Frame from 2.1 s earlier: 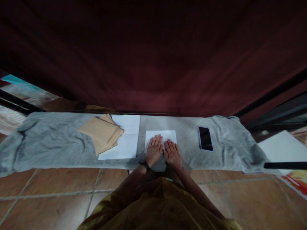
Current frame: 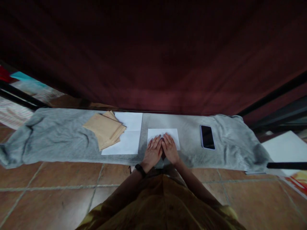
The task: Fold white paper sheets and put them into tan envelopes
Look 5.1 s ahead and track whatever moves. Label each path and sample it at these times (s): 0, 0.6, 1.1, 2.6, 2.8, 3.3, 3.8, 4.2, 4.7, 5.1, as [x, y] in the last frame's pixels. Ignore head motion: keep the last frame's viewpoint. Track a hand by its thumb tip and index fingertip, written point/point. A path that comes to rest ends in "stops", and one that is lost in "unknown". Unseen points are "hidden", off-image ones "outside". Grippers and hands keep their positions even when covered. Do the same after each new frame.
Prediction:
left hand: [159, 149]/[162, 141] [158, 145]/[157, 137] [162, 140]/[161, 132] [157, 140]/[154, 132] [155, 140]/[151, 132] [160, 146]/[158, 137] [156, 145]/[153, 136] [160, 143]/[159, 134] [160, 139]/[159, 131] [158, 137]/[156, 129]
right hand: [163, 144]/[163, 136] [167, 144]/[170, 136] [168, 143]/[170, 135] [174, 140]/[178, 133] [176, 141]/[181, 134] [166, 146]/[169, 138] [172, 146]/[176, 138] [166, 143]/[167, 135] [166, 138]/[167, 131] [166, 136]/[168, 129]

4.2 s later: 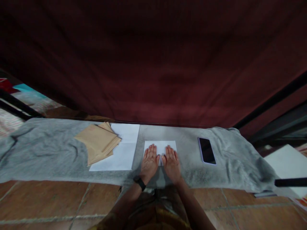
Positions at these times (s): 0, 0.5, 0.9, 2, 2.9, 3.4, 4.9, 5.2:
left hand: [157, 156]/[156, 147] [158, 152]/[157, 143] [155, 149]/[153, 141] [151, 149]/[148, 141] [159, 159]/[155, 148] [154, 159]/[150, 149] [158, 154]/[158, 145] [153, 151]/[151, 142]
right hand: [164, 157]/[165, 148] [164, 151]/[165, 143] [164, 148]/[166, 141] [163, 156]/[165, 148] [167, 157]/[171, 148] [159, 159]/[160, 149] [168, 161]/[172, 151] [168, 161]/[172, 151]

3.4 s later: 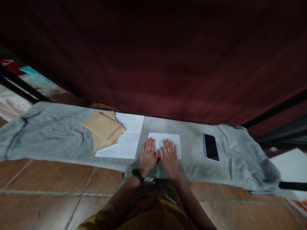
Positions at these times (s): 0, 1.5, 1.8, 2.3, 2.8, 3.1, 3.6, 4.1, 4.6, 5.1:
folded white paper sheet: [164, 145] [164, 145] [164, 145] [164, 146] [159, 137] [159, 142] [165, 146] [164, 148] stops
left hand: [157, 150]/[154, 141] [161, 147]/[161, 138] [156, 143]/[155, 135] [155, 136]/[157, 134] [147, 142]/[146, 142] [158, 155]/[154, 154] [151, 147]/[147, 147] unknown
right hand: [162, 151]/[163, 142] [171, 154]/[175, 144] [170, 154]/[175, 144] [171, 154]/[175, 145] [177, 154]/[181, 144] [167, 161]/[167, 150] [178, 162]/[171, 156] [182, 156]/[180, 148] [167, 160]/[167, 151] [171, 161]/[175, 151]

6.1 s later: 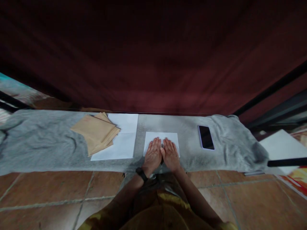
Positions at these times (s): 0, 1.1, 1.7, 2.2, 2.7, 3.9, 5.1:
left hand: [159, 151]/[161, 140] [159, 143]/[160, 135] [148, 141]/[146, 134] [151, 142]/[149, 140] [151, 137]/[150, 134] [157, 151]/[155, 141] [158, 145]/[159, 136]
right hand: [163, 150]/[163, 141] [163, 142]/[163, 135] [173, 142]/[177, 135] [164, 153]/[169, 141] unknown

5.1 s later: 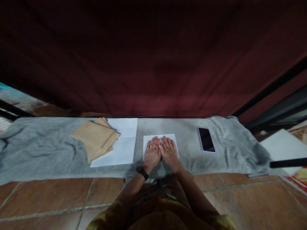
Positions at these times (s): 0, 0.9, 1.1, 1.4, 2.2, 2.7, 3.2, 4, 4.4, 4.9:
folded white paper sheet: [160, 146] [160, 146] [160, 146] [160, 147] [161, 147] [160, 147] [158, 148] [157, 149] [156, 149] [157, 158]
left hand: [158, 149]/[159, 140] [159, 146]/[158, 138] [159, 146]/[160, 137] [158, 144]/[158, 136] [151, 147]/[146, 138] [151, 146]/[147, 138] [139, 150]/[139, 142] [147, 159]/[148, 162] [147, 157]/[148, 157] [141, 169]/[153, 163]
right hand: [162, 148]/[161, 140] [164, 144]/[163, 137] [161, 144]/[160, 137] [162, 142]/[162, 136] [177, 147]/[179, 141] [175, 144]/[174, 147] [169, 157]/[164, 156] [174, 154]/[171, 150] [170, 152]/[167, 152] [172, 164]/[165, 161]

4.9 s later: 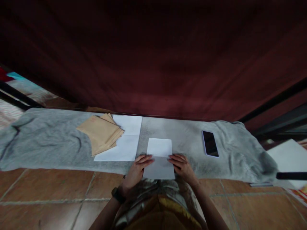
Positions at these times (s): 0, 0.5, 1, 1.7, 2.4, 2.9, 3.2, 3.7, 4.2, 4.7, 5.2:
folded white paper sheet: [159, 157] [159, 157] [160, 148] [160, 148] [160, 148] [161, 149] [160, 149] [159, 150] [159, 150] [160, 148] [160, 148]
left hand: [142, 167]/[154, 162] [145, 165]/[155, 163] [149, 151]/[148, 154] [150, 149]/[148, 151] [162, 156]/[163, 146] [157, 151]/[156, 141] [155, 149]/[151, 140] [166, 164]/[166, 152] [166, 169]/[168, 160] [165, 169]/[168, 159] [165, 160]/[166, 149]
right hand: [174, 165]/[167, 161] [172, 167]/[164, 164] [172, 153]/[171, 156] [172, 154]/[172, 150] [168, 154]/[166, 146] [165, 156]/[168, 145] [168, 157]/[170, 147] [169, 155]/[168, 146] [166, 151]/[166, 143] [168, 154]/[168, 145] [170, 167]/[167, 157]

